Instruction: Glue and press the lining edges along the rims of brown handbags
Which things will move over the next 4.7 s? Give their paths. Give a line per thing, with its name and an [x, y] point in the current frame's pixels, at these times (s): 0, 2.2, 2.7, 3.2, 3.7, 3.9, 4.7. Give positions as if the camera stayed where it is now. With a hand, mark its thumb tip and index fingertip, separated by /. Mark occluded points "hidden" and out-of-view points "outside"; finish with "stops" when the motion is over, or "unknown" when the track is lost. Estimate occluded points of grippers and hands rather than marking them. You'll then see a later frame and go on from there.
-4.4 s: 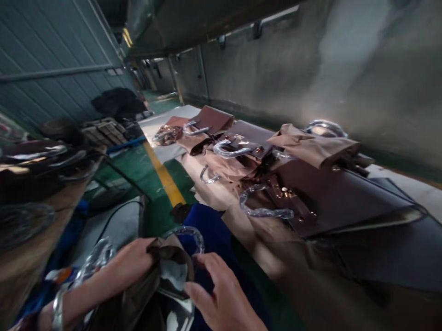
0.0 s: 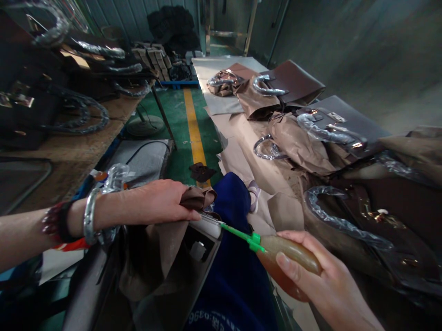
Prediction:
brown handbag with loose tan lining: hidden [132, 293] [158, 245] [165, 239] [163, 239] [163, 240] hidden
amber glue bottle with green nozzle: [285, 260] hidden hidden [268, 234] [263, 238] [257, 247] [249, 261]

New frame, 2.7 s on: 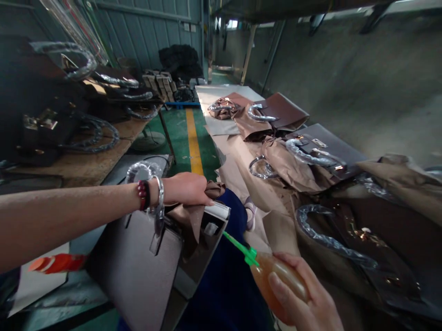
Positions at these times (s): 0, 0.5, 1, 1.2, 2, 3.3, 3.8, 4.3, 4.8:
brown handbag with loose tan lining: [155, 262] [162, 257] [160, 257] [159, 258] hidden [188, 222] [192, 225] [198, 213] [202, 215]
amber glue bottle with green nozzle: hidden [263, 251] [257, 255] [252, 266] [244, 281] [257, 291] [249, 280] [256, 278] [246, 284]

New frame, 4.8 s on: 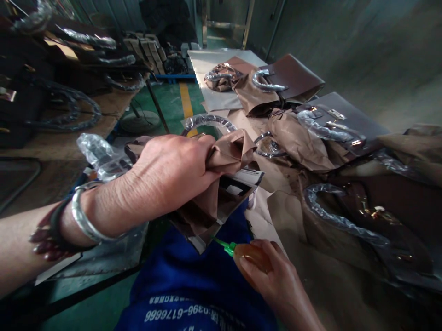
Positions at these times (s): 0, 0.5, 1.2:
brown handbag with loose tan lining: [204, 198] [201, 202] [191, 219]
left hand: [219, 163]/[206, 157] [213, 170]/[196, 166] [190, 189]/[178, 191]
right hand: [244, 253]/[248, 246] [245, 253]/[248, 244] [240, 266]/[242, 257]

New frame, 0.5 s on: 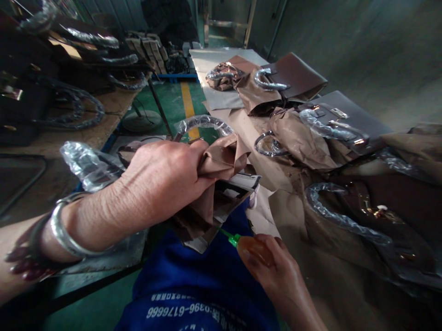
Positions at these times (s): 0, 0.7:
brown handbag with loose tan lining: [204, 200] [194, 216]
amber glue bottle with green nozzle: [253, 254] [248, 265]
left hand: [215, 168]/[198, 165] [193, 187]/[181, 189]
right hand: [246, 252]/[250, 242] [242, 264]/[243, 255]

